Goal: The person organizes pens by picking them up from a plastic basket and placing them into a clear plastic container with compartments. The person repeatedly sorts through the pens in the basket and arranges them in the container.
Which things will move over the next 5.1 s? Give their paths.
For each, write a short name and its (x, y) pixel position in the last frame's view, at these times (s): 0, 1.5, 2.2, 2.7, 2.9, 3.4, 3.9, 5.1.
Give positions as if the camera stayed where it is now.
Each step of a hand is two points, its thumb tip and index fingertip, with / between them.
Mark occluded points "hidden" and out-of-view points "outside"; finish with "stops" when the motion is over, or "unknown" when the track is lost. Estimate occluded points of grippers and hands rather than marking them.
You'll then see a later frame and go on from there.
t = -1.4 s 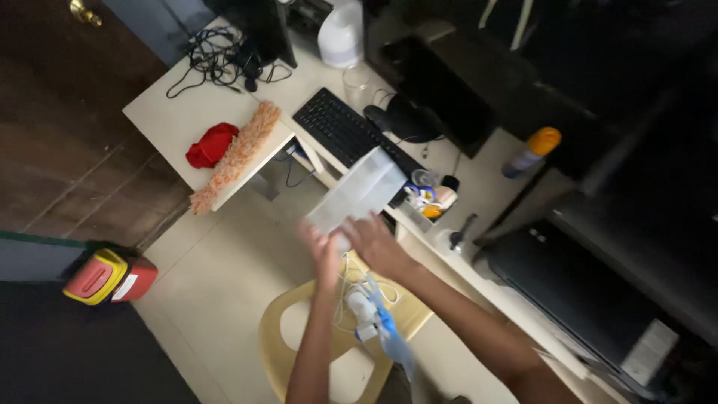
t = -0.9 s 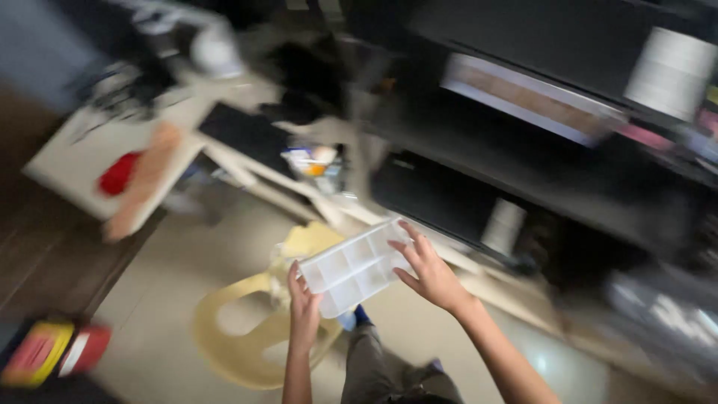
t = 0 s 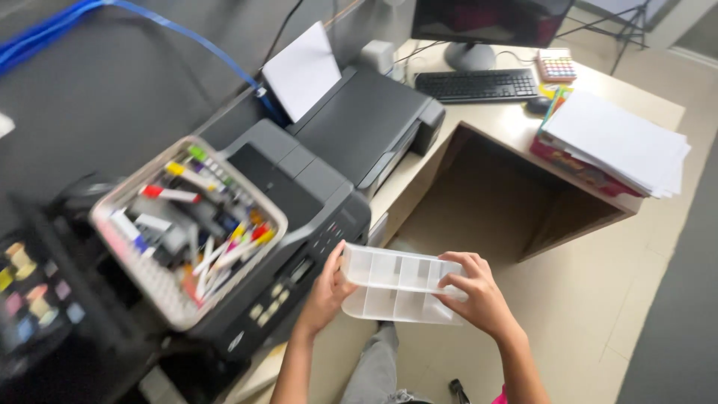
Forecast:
clear plastic compartment organizer: (404, 286) (328, 95) stops
plastic basket of pens: (188, 230) (188, 230) (188, 230) (193, 236) (187, 241) (235, 203) (334, 125) (398, 91)
left hand: (356, 282)/(341, 242) (330, 122)/(297, 106) (325, 169)/(316, 161) (239, 307)/(218, 312) (202, 332)/(164, 365) (252, 275)/(223, 271) (329, 209)/(295, 191) (378, 148)/(365, 141)
right hand: (439, 295)/(446, 286) (362, 137)/(354, 113) (352, 169)/(339, 167) (260, 230)/(231, 201) (248, 231)/(218, 191) (304, 186)/(263, 164) (413, 132)/(378, 95) (428, 93)/(418, 70)

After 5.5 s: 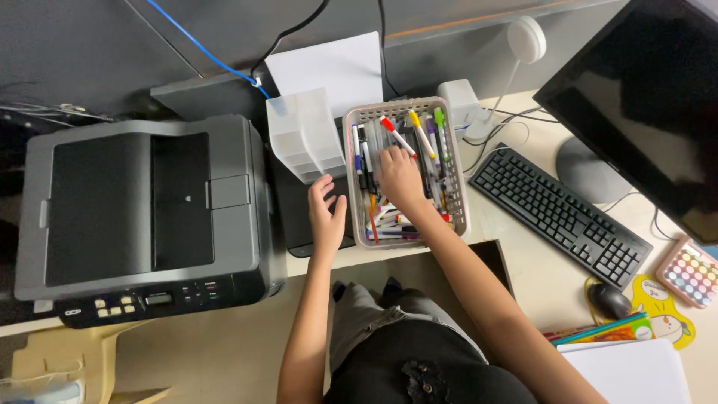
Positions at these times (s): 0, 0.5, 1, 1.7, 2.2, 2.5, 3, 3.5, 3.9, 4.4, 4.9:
frosted white pen: hidden (390, 142) (322, 196) (301, 164) (282, 159) (289, 158) stops
pair of frosted white pens: hidden hidden hidden hidden hidden hidden (380, 145) (379, 149) (389, 163) (376, 175) (347, 180)
left hand: (344, 197)/(328, 177) (329, 195)/(320, 171) (329, 199)/(324, 182) (275, 171)/(273, 152) (276, 181)/(272, 162) (302, 193)/(305, 186) (386, 181)/(386, 168) (395, 170)/(382, 168) (394, 174)/(392, 167) (382, 186)/(374, 178) (361, 184)/(357, 172)
right hand: (379, 169)/(377, 154) (383, 160)/(390, 162) (329, 201)/(326, 189) (293, 167)/(288, 150) (286, 171)/(275, 147) (349, 163)/(348, 156) (388, 174)/(404, 169) (395, 176)/(397, 174) (401, 186)/(404, 182) (388, 182)/(387, 167) (378, 176)/(374, 166)

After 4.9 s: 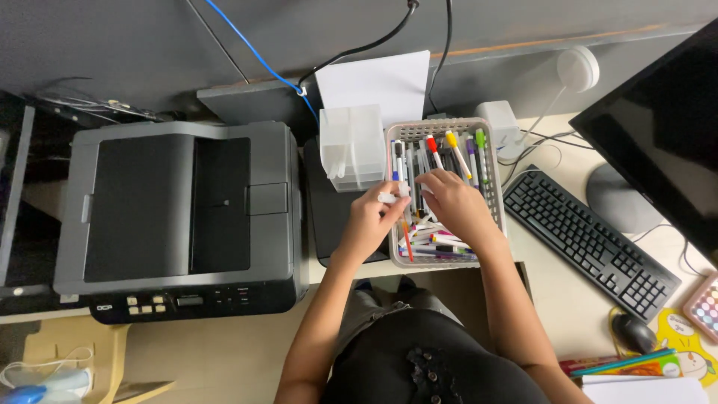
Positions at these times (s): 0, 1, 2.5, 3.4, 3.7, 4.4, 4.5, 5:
pair of frosted white pens: (393, 195) (333, 180) (333, 163) stops
bunch of frosted white pens: hidden hidden (415, 162) (399, 165) (395, 168) (411, 176) (410, 178) (430, 175)
frosted white pen: hidden hidden hidden (444, 158) (444, 159) (436, 165) (435, 170) (443, 180)
left hand: (407, 201)/(404, 189) (336, 189)/(330, 168) (419, 183)/(412, 174) (404, 180)/(396, 174) (414, 184)/(403, 187) (420, 182)/(414, 182) (420, 184)/(418, 182) (432, 197)/(419, 198)
right hand: (424, 194)/(420, 183) (349, 192)/(334, 173) (425, 186)/(432, 187) (438, 186)/(446, 186) (437, 188)/(445, 188) (435, 193)/(439, 189) (434, 197)/(435, 193) (432, 206)/(432, 198)

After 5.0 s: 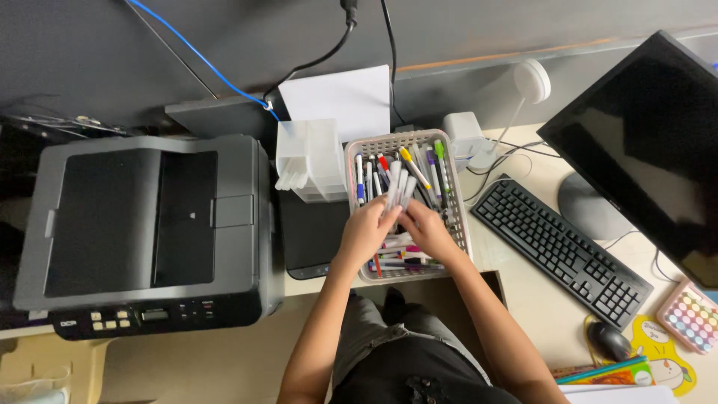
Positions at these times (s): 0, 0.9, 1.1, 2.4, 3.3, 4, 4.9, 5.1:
bunch of frosted white pens: (395, 186) (330, 209) (312, 214) (288, 197) (313, 230) (297, 184) (307, 169) (307, 169)
frosted white pen: (408, 191) (331, 194) (324, 204) (305, 171) (303, 163) hidden hidden hidden
left hand: (396, 208)/(386, 209) (322, 214)/(320, 207) (311, 216)/(314, 208) (281, 215)/(291, 199) (307, 235)/(310, 232) (290, 172)/(282, 165) (307, 182)/(278, 138) (308, 180)/(280, 141)
right hand: (398, 217)/(398, 209) (332, 218)/(331, 188) (331, 208)/(334, 191) (325, 194)/(322, 189) (309, 214)/(304, 187) (330, 177)/(327, 163) (330, 177)/(338, 151) (328, 176)/(337, 152)

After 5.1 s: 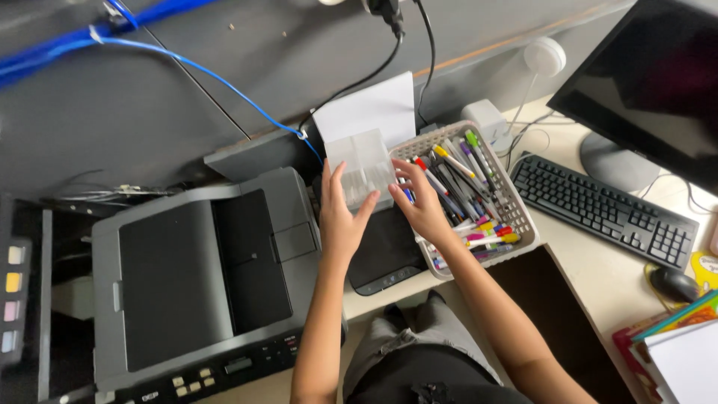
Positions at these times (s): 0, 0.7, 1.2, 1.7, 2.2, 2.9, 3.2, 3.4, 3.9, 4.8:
blue ballpoint pen: hidden hidden hidden (405, 184) (411, 177) (430, 188) (400, 238) (359, 240) (345, 233) hidden
blue ballpoint pen: hidden hidden hidden hidden hidden (450, 193) (449, 181) (414, 205) (371, 223) hidden
left hand: (377, 193)/(341, 162) (450, 204)/(447, 199) (439, 200)/(428, 200) (426, 201)/(413, 198) (431, 194)/(419, 187) (443, 201)/(439, 203) (415, 233)/(417, 232) (375, 242)/(377, 238) (363, 228)/(356, 210) (378, 246)/(377, 241)
right hand: (390, 187)/(392, 162) (455, 199)/(452, 194) (452, 203)/(443, 191) (455, 189)/(448, 183) (420, 176)/(418, 169) (435, 167)/(445, 171) (448, 174)/(451, 171) (419, 208)/(418, 201) (377, 243)/(373, 233) (390, 221)/(386, 205)

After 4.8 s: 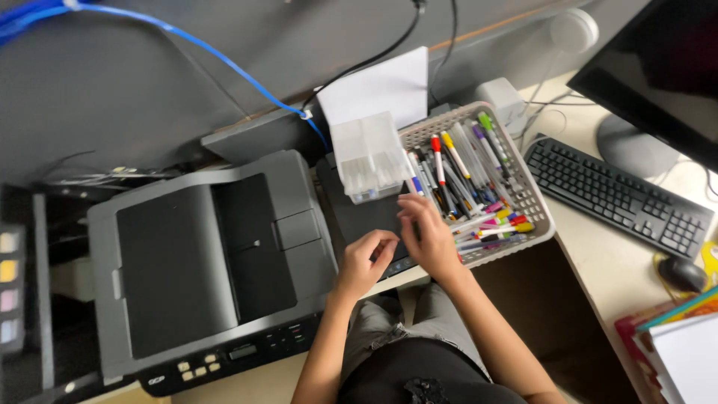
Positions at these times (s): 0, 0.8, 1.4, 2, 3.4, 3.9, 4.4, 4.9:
black pen: hidden hidden hidden (448, 196) (379, 205) (368, 204) (371, 198) (371, 198)
dark pen with gray end: hidden hidden hidden (427, 184) (344, 243) (353, 219) (362, 198) (362, 198)
left hand: (393, 243)/(392, 238) (446, 189)/(447, 171) (434, 198)/(428, 167) (448, 204)/(415, 176) (353, 236)/(350, 228) (361, 228)/(355, 207) (364, 228)/(360, 218) (456, 209)/(455, 203)
right hand: (406, 218)/(403, 202) (450, 192)/(450, 180) (451, 194)/(449, 185) (454, 199)/(452, 192) (388, 223)/(387, 214) (372, 223)/(369, 211) (387, 223)/(381, 211) (487, 185)/(485, 173)

